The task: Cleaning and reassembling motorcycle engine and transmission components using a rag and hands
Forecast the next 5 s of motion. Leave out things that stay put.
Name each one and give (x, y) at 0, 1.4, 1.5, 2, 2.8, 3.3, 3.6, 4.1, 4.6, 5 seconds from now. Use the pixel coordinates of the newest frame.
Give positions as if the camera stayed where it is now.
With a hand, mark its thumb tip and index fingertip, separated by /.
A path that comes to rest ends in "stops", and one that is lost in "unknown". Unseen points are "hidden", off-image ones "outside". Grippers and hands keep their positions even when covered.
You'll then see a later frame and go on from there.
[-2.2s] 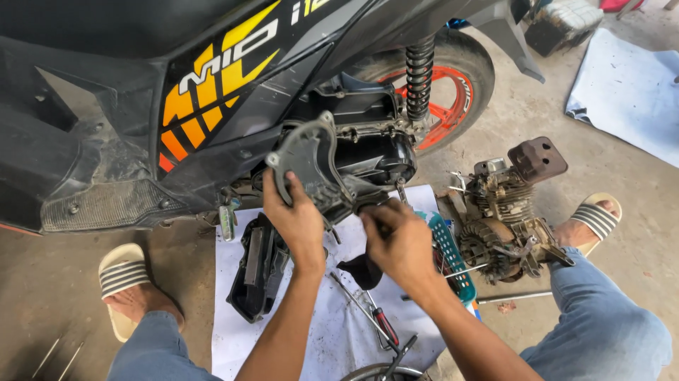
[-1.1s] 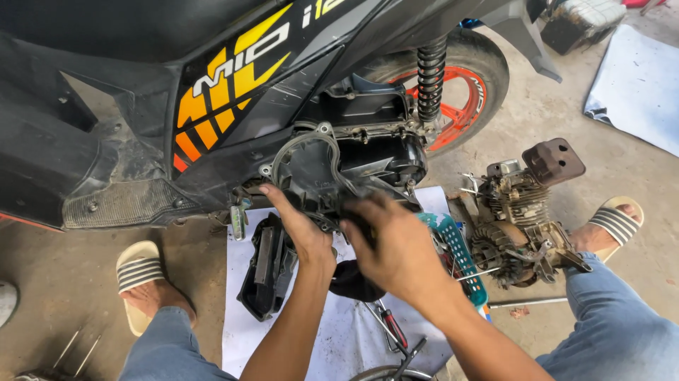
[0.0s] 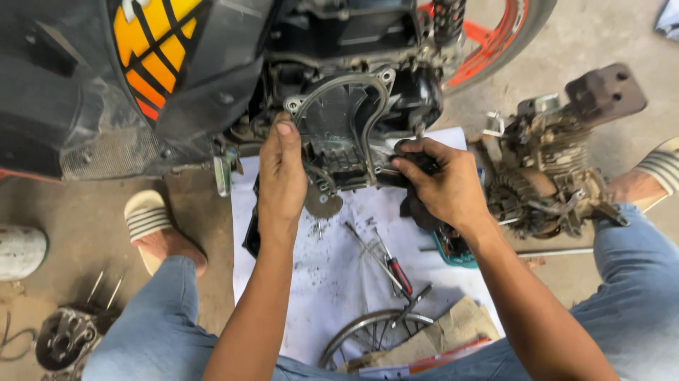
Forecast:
curved dark plastic cover: (342, 129) (330, 245) (324, 247) (294, 282) stops
black rag: (422, 190) (383, 232) (382, 225) (363, 185) (378, 158) (349, 182) (369, 187) (366, 222) (373, 220) (372, 224)
flat kidney-shaped metal plate: (324, 203) (324, 203) (324, 203) (328, 203) (247, 127) (261, 124) (293, 141) (314, 208) stops
left hand: (283, 123)/(293, 113) (309, 242)/(303, 250) (300, 245)/(297, 255) (315, 187)/(307, 188) (330, 128)/(327, 112) (348, 131)/(336, 117) (337, 145)/(340, 142) (338, 224)/(325, 216) (297, 273)/(281, 245) (301, 268)/(281, 239)
right hand: (393, 168)/(400, 152) (377, 210)/(380, 207) (378, 208)/(380, 202) (353, 164)/(352, 151) (362, 131)/(369, 97) (337, 156)/(338, 118) (356, 158)/(353, 136) (357, 216)/(352, 203) (333, 232)/(328, 222) (321, 237)/(318, 228)

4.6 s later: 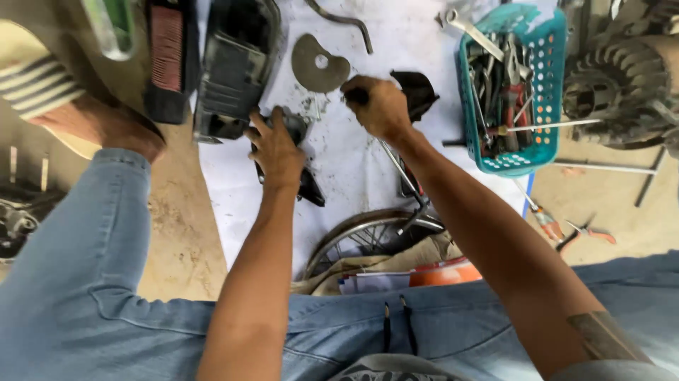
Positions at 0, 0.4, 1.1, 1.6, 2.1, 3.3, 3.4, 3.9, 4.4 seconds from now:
black rag: (411, 96) (406, 102) outside outside (511, 29) outside outside (288, 56) outside
left hand: (296, 153)/(277, 113) (301, 147)/(277, 105) (475, 35)/outside (557, 34)/outside (495, 13)/outside outside outside outside outside
right hand: (351, 105)/(345, 90) (332, 109)/(329, 96) outside outside (510, 39)/outside outside outside outside outside

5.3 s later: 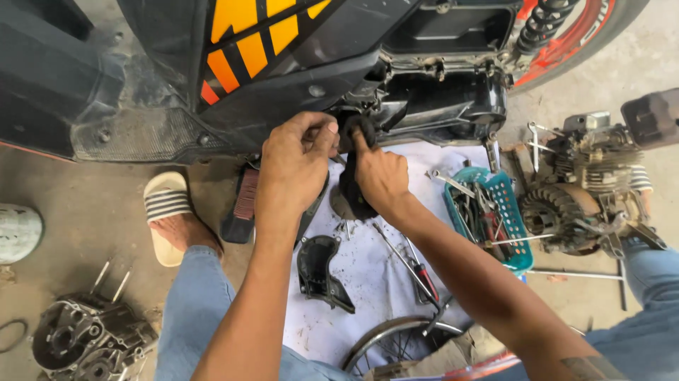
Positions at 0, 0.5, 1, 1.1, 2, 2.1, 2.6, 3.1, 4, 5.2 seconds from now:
black rag: (355, 164) (347, 165) (349, 154) (350, 161) (353, 156) (359, 171) (411, 106) (430, 138) (449, 147) (476, 142)
cylindrical metal starter motor: hidden hidden hidden hidden hidden hidden (371, 118) (371, 105) (422, 152) (431, 168)
left hand: (332, 128)/(337, 124) (334, 124)/(339, 121) (336, 121)/(340, 120) (337, 123)/(340, 122) (351, 118)/(348, 113) (356, 117)/(352, 109) (372, 85)/(375, 105) (373, 110)/(376, 122) (436, 169)/(422, 102) (424, 135)/(436, 129)
right hand: (368, 159)/(357, 132) (359, 147)/(364, 126) (351, 125)/(350, 121) (351, 128)/(351, 128) (349, 145)/(350, 128) (361, 152)/(360, 139) (402, 113)/(417, 102) (456, 97)/(453, 106) (443, 105)/(441, 137) (433, 155)/(447, 138)

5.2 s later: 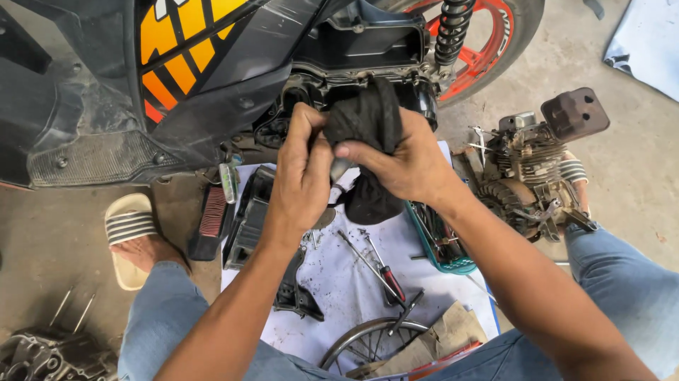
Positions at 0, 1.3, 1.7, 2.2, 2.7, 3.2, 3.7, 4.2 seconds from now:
black rag: (369, 138) (409, 105) (403, 128) (402, 111) (397, 141) (330, 150) (338, 152) (393, 148)
cylindrical metal starter motor: (337, 164) (377, 133) (378, 141) (379, 135) (328, 138) (312, 139) (306, 142) (305, 143)
left hand: (325, 135)/(338, 130) (393, 146)/(375, 103) (365, 127)/(372, 115) (383, 153)/(370, 108) (303, 118)/(319, 115) (299, 123)/(321, 118) (286, 113)/(299, 104) (273, 114)/(297, 113)
right hand: (335, 151)/(346, 137) (395, 112)/(396, 91) (391, 111)/(398, 115) (401, 81)/(398, 118) (398, 110)/(401, 117) (341, 103)/(332, 122) (315, 99)/(325, 107) (384, 131)/(382, 98)

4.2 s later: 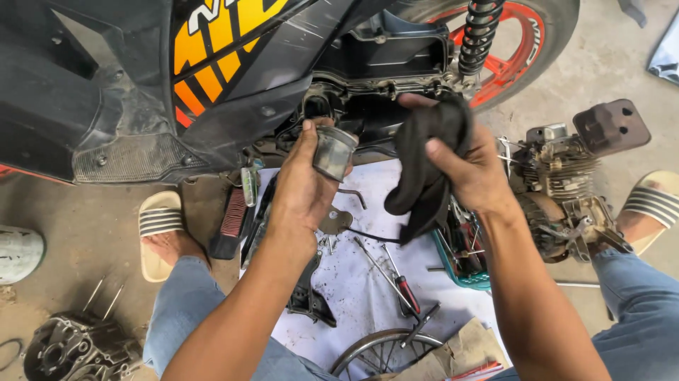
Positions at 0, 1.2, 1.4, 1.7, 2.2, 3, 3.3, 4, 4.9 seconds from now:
black rag: (426, 161) (367, 157) (367, 152) (361, 158) (342, 167) (340, 216) (355, 167) (324, 187) (386, 216)
cylindrical metal starter motor: (334, 152) (342, 160) (355, 169) (323, 150) (313, 169) (285, 154) (303, 151) (298, 166) (355, 175)
left hand: (304, 123)/(328, 122) (324, 124)/(316, 118) (341, 145)/(346, 140) (290, 121)/(316, 131) (299, 132)/(305, 129) (250, 132)/(264, 123) (274, 126)/(283, 121) (283, 125)/(308, 136) (375, 183)/(372, 158)
right hand: (418, 144)/(417, 110) (355, 152)/(367, 140) (354, 143)/(373, 145) (349, 154)/(362, 154) (323, 164)/(332, 170) (341, 195)/(346, 208) (352, 166)/(341, 175) (321, 189)/(341, 214) (411, 177)/(398, 187)

